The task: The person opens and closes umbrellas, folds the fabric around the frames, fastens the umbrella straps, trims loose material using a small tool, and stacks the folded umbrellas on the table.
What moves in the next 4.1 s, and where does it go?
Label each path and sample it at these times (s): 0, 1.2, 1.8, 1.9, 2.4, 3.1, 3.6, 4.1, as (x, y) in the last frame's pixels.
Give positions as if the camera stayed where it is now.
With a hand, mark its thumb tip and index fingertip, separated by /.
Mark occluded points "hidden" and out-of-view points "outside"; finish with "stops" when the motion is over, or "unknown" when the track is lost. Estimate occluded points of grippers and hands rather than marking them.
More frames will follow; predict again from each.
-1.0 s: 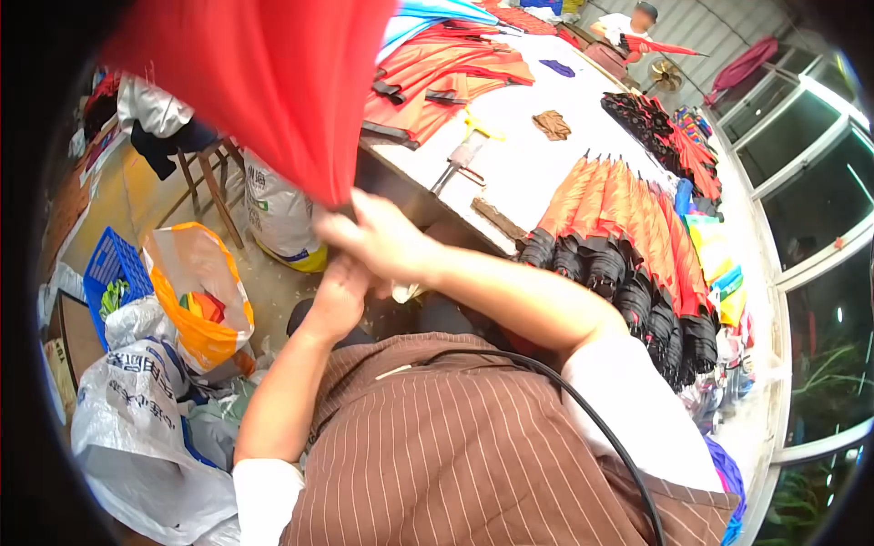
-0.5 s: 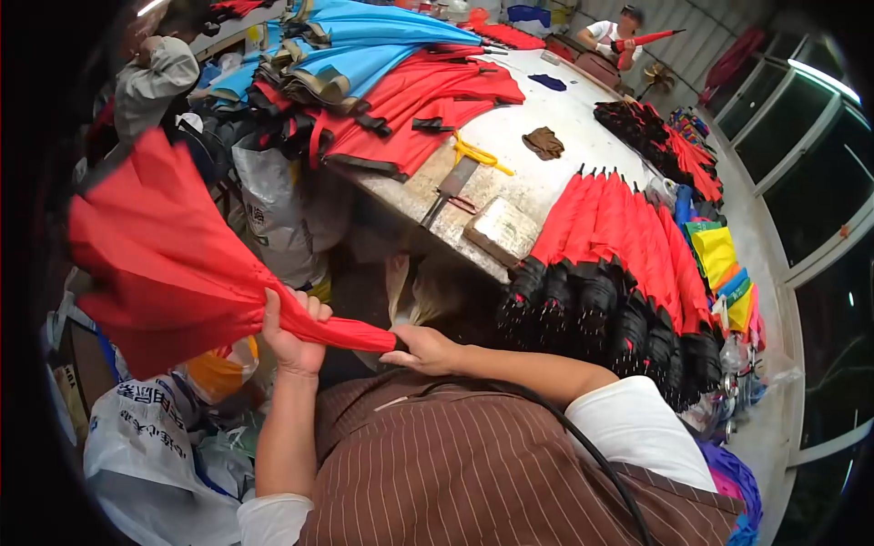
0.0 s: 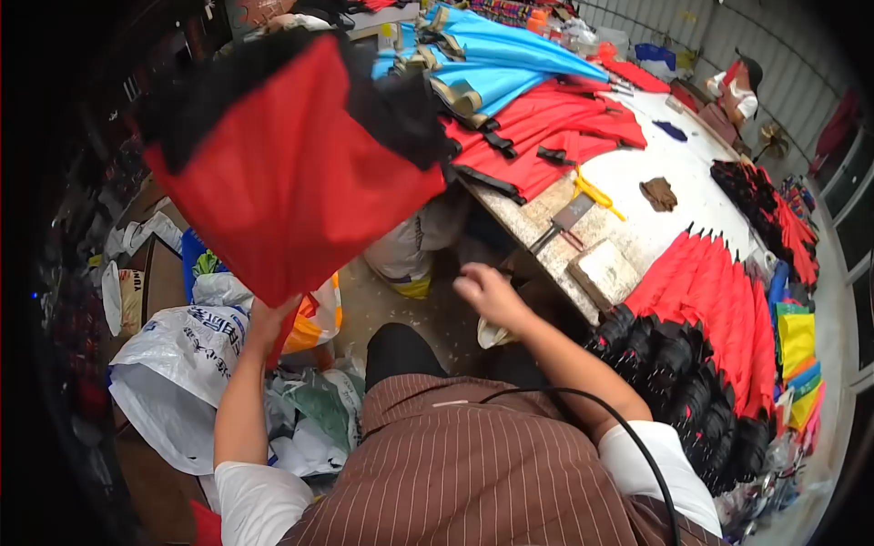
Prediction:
red umbrella with black trim: (294, 177) (309, 304) (347, 267) (355, 279) (351, 280) (355, 266) (345, 255) (318, 287)
left hand: (296, 290)/(287, 271) (175, 226)/(154, 202) (281, 258)/(296, 243) (279, 262)/(289, 249) (320, 260)/(362, 244) (308, 248)/(327, 231) (318, 247)/(339, 232) (291, 265)/(306, 231)
right hand: (457, 285)/(463, 271) (422, 335)/(407, 323) (407, 360)/(398, 354) (410, 365)/(401, 363) (431, 389)/(422, 392) (441, 340)/(429, 339) (448, 290)/(458, 243) (421, 360)/(408, 333)

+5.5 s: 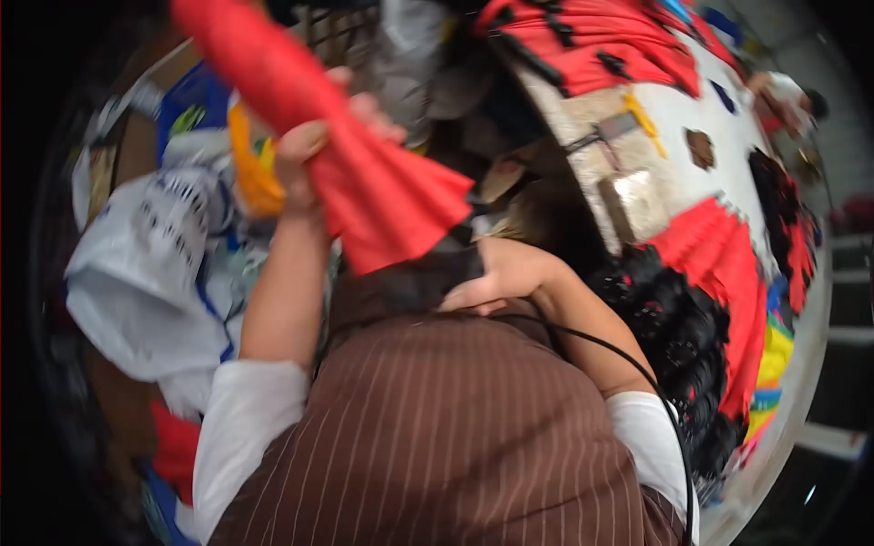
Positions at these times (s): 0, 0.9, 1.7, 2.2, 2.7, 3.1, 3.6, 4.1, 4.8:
red umbrella with black trim: (348, 157) (323, 121) (411, 193) (400, 134) (413, 175) (450, 155) (430, 146) (378, 117) (357, 125)
flat metal blade tool with dark handle: (609, 130) (609, 130) (609, 130) (609, 130) (609, 130) (609, 130) (615, 125) (628, 129) (543, 56)
left hand: (312, 135)/(345, 74) (363, 131)/(356, 98) (387, 140)/(399, 139) (396, 102)/(405, 109) (374, 132)/(404, 138) (423, 151)/(426, 123) (445, 122)/(436, 118) (400, 96)/(387, 98) (373, 105)/(362, 109)
right hand: (454, 307)/(456, 297) (479, 189)/(461, 168) (456, 164)/(453, 148) (402, 193)/(390, 169) (405, 219)/(405, 189) (428, 191)/(441, 150) (568, 129)/(593, 119) (601, 127)/(603, 122) (456, 143)/(453, 87)

